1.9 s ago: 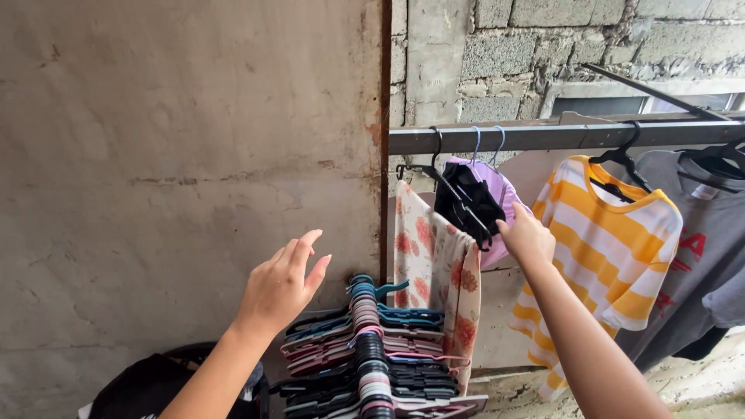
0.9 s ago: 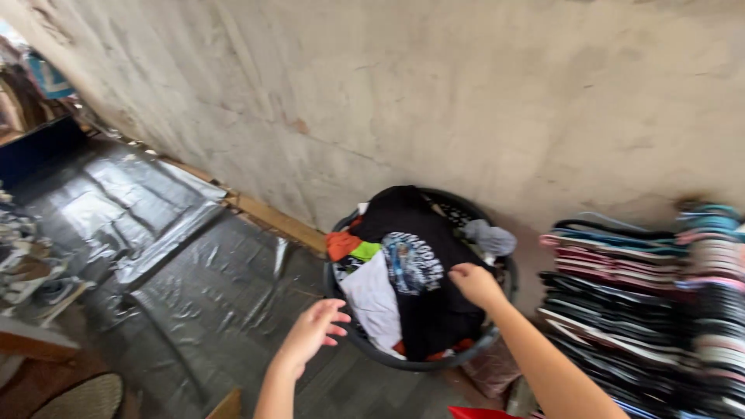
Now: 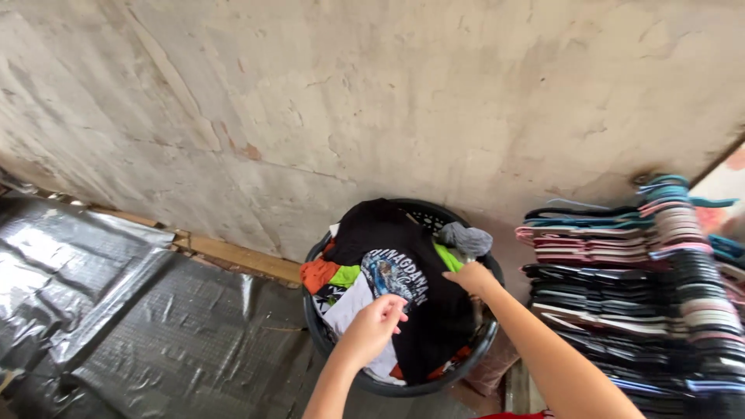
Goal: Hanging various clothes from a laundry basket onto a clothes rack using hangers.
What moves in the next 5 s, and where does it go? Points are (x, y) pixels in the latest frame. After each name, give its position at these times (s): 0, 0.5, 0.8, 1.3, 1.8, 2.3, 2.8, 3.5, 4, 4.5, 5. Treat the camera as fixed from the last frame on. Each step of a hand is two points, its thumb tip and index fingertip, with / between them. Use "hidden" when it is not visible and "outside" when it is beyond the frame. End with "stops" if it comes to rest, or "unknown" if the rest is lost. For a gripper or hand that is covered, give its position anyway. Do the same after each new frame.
black printed T-shirt: (407, 279) (527, 383) (594, 402) outside hidden hidden hidden hidden hidden hidden hidden
left hand: (402, 304)/(406, 303) (476, 293)/(491, 287) (467, 323)/(466, 328) (539, 338)/(523, 329) (486, 299)/(500, 284) (554, 334)/(568, 322) (558, 341)/(568, 328) (561, 341)/(572, 326) (573, 339)/(586, 320) (585, 319)/(584, 311) (611, 281)/(578, 280)
right hand: (446, 273)/(464, 283) (485, 307)/(488, 299) (560, 305)/(562, 301) (600, 307)/(604, 309) outside outside outside outside outside outside outside

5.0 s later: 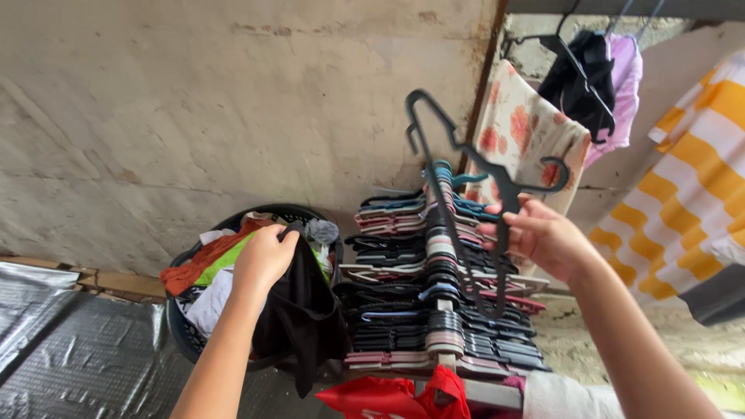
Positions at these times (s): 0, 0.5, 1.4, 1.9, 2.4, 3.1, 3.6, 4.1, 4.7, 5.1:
black printed T-shirt: (298, 314) (287, 285) (179, 416) outside outside outside outside outside outside outside
black plastic hanger: (480, 198) (344, 152) (203, 175) outside outside outside outside outside outside outside
left hand: (295, 231)/(288, 237) (280, 136)/(263, 152) (155, 98)/(166, 93) (742, 344)/(667, 282) outside outside outside outside outside outside
right hand: (511, 211)/(505, 197) (370, 190)/(361, 177) (328, 183)/(318, 139) outside unknown

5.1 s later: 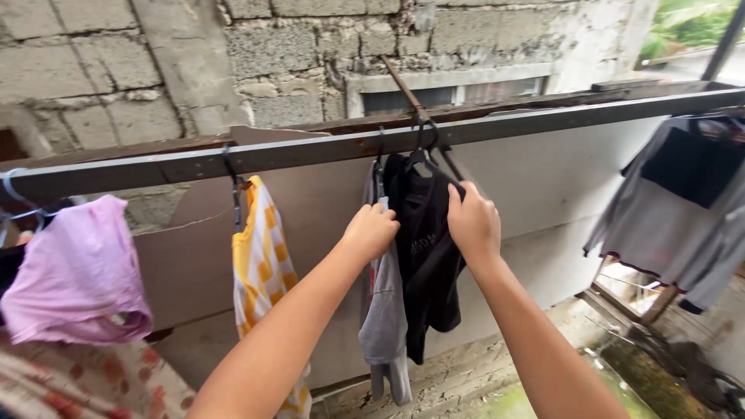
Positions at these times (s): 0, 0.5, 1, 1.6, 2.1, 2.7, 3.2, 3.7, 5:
black printed T-shirt: (433, 262) (435, 271) (430, 312) hidden hidden hidden hidden hidden hidden
black plastic hanger: (425, 161) (438, 159) (398, 192) hidden hidden hidden hidden hidden hidden
gray T-shirt with red print: (384, 291) (377, 313) (377, 313) hidden hidden hidden hidden hidden hidden
left hand: (382, 238)/(387, 234) (360, 269)/(361, 253) outside unknown
right hand: (453, 187)/(459, 188) (439, 235)/(453, 222) outside/(145, 417) unknown

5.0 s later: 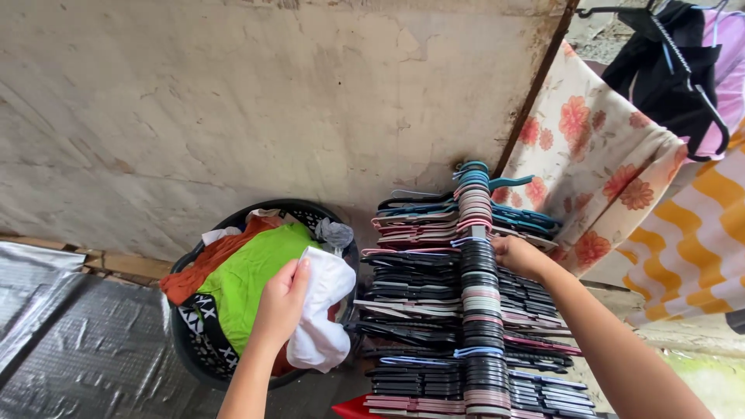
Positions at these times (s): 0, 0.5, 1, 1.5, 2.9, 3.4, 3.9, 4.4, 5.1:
small white garment: (320, 308) (322, 322) (320, 326) (327, 309) (188, 278) (250, 279) (231, 295) (338, 251) (413, 279)
light blue wire hanger: (471, 239) (480, 232) (587, 218) (331, 237) (166, 299) (167, 270) (229, 220) (370, 200) (473, 207)
left hand: (308, 263)/(313, 272) (308, 279)/(309, 295) (316, 264)/(315, 281) (300, 236)/(325, 244) (149, 281)/(171, 305) (151, 243)/(170, 271) (234, 201)/(248, 217) (361, 197)/(380, 202) (372, 188)/(374, 197)
right hand: (488, 261)/(479, 257) (500, 252)/(493, 243) (656, 228)/(623, 207) (364, 290)/(351, 288) (165, 286)/(184, 220) (262, 282)/(287, 231) (252, 304)/(259, 281) (389, 271)/(378, 266) (522, 285)/(494, 274)

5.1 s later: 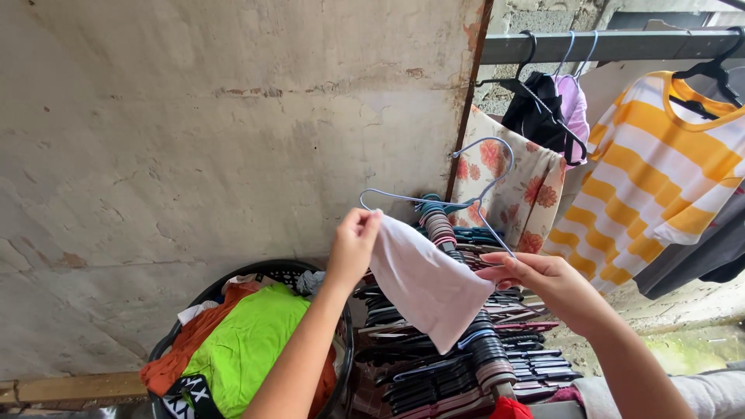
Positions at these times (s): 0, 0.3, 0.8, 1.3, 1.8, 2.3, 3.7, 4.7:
small white garment: (425, 279) (437, 269) (519, 263) (682, 251) (642, 152) (602, 157) hidden hidden
light blue wire hanger: (460, 215) (474, 217) (574, 211) outside (661, 98) (615, 108) hidden hidden
lime green boxer briefs: (250, 347) (250, 347) (250, 347) (250, 347) (250, 347) (250, 347) (250, 347) (213, 327)
rust orange shirt: (192, 338) (192, 338) (192, 338) (192, 338) (192, 338) (192, 338) (192, 338) (277, 300)
left hand: (381, 216)/(379, 223) (395, 211)/(400, 214) (479, 182)/(475, 190) (601, 236)/(581, 235) (551, 150)/(546, 157) (495, 160)/(492, 167) (211, 368)/(222, 371) (234, 362)/(211, 341)
right hand: (507, 259)/(484, 259) (528, 263)/(501, 262) (618, 266)/(589, 267) outside (684, 114)/(673, 131) (632, 128)/(632, 134) (303, 326)/(309, 319) (216, 283)/(226, 274)

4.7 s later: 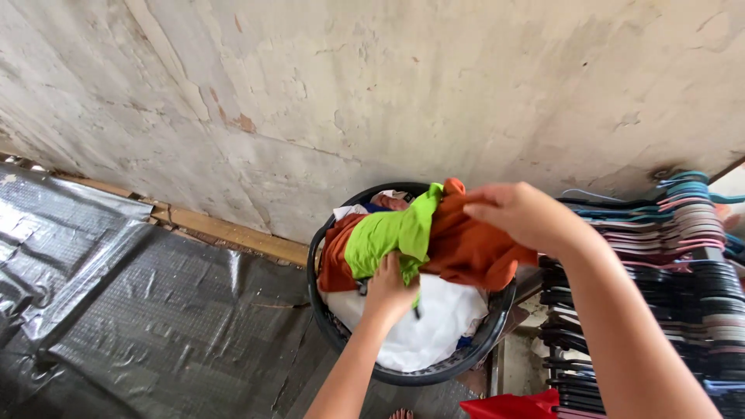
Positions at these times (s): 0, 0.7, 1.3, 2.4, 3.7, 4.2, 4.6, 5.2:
lime green boxer briefs: (393, 239) (395, 279) (406, 324) stops
rust orange shirt: (466, 239) (446, 190) (443, 165) (429, 216) (420, 253) (392, 276) (403, 283) (412, 281)
left hand: (423, 285)/(403, 255) (369, 263)/(354, 251) (356, 207)/(354, 211) (384, 177)/(401, 174) (409, 212)/(434, 198) (508, 262)/(517, 259) (535, 267)/(545, 261) (529, 284)/(536, 272)
right hand: (468, 212)/(467, 204) (461, 46)/(436, 51) outside (402, 283)/(408, 265) (497, 234)/(491, 214) outside outside outside

